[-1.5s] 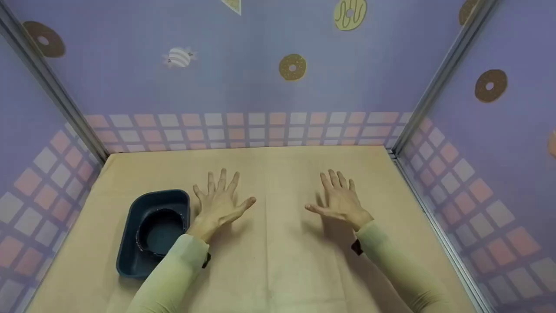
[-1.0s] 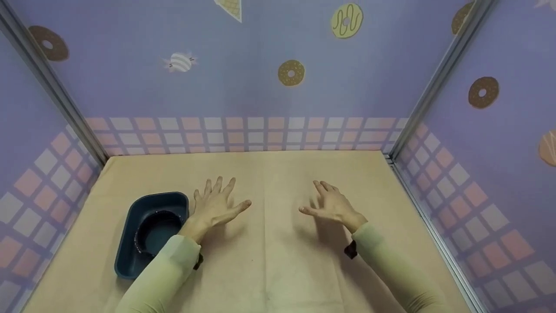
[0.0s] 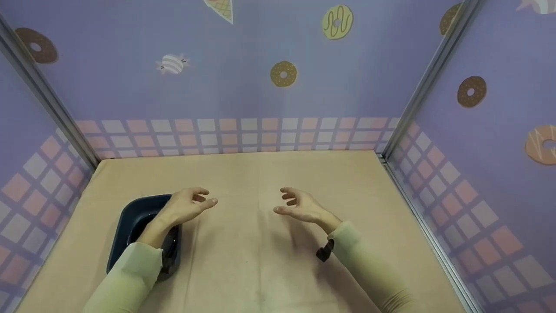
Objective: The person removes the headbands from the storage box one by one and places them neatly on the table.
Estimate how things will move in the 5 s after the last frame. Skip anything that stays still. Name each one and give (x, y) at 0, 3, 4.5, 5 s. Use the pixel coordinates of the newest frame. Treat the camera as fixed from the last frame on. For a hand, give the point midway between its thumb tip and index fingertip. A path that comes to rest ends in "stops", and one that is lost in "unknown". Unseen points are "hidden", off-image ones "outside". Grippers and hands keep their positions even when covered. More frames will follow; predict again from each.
dark teal storage box: (142, 233) (149, 238) (168, 234) (177, 233)
left hand: (212, 192) (121, 229) (140, 225) (149, 223)
right hand: (274, 195) (177, 230) (195, 227) (203, 226)

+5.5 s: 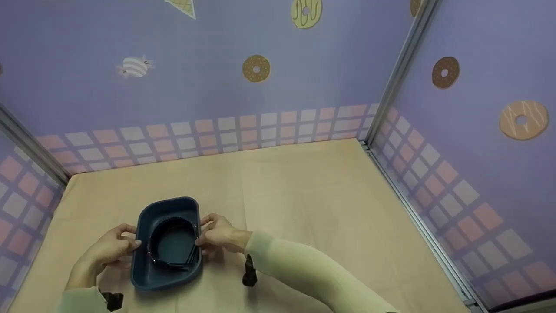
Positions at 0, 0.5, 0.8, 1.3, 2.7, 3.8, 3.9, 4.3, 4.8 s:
dark teal storage box: (168, 243) (175, 242) (180, 240) (193, 237) (219, 228) stops
left hand: (139, 233) (147, 231) (152, 230) (164, 227) (190, 219) stops
right hand: (195, 232) (203, 232) (207, 231) (218, 227) (243, 220) (220, 197) (218, 197) (214, 201) (213, 204)

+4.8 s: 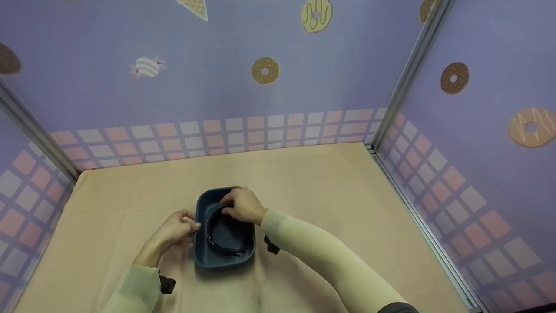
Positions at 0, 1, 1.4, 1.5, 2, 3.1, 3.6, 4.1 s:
black toothed headband: hidden (229, 227) (229, 226) (229, 224) (230, 214) (265, 197) (277, 199) (278, 204)
right hand: (219, 203) (216, 205) (215, 206) (215, 205) (223, 192) (260, 175) (271, 178) (273, 183)

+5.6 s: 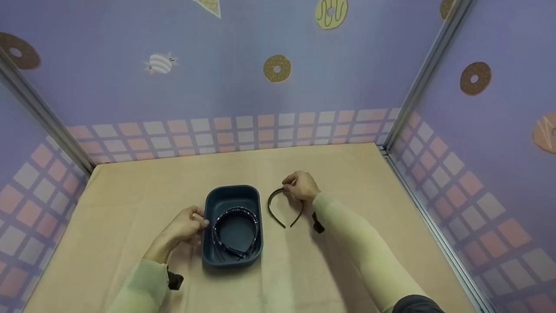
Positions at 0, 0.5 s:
right hand: (280, 183) (269, 180)

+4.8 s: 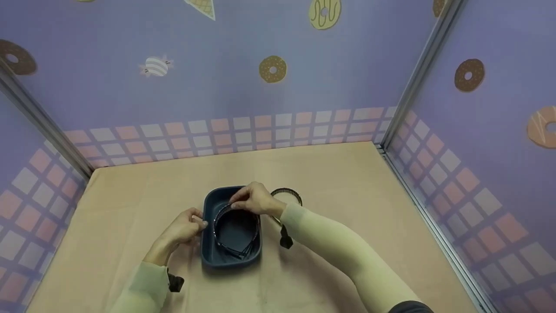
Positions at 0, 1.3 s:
dark headband with rhinestones: (236, 226) (265, 209)
right hand: (228, 201) (257, 184)

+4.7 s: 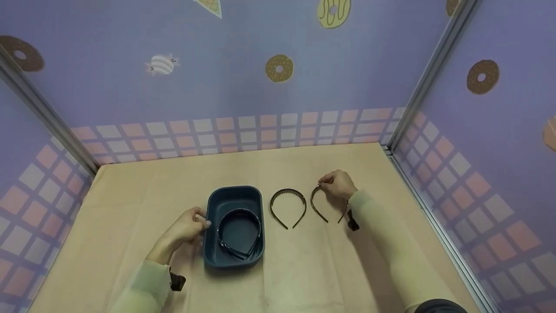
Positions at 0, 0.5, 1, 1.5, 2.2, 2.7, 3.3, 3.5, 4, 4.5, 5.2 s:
right hand: (318, 181) (318, 176) (313, 176) (298, 178) (278, 184) (259, 193) (242, 200) (238, 202) (231, 206) (228, 209) (227, 210)

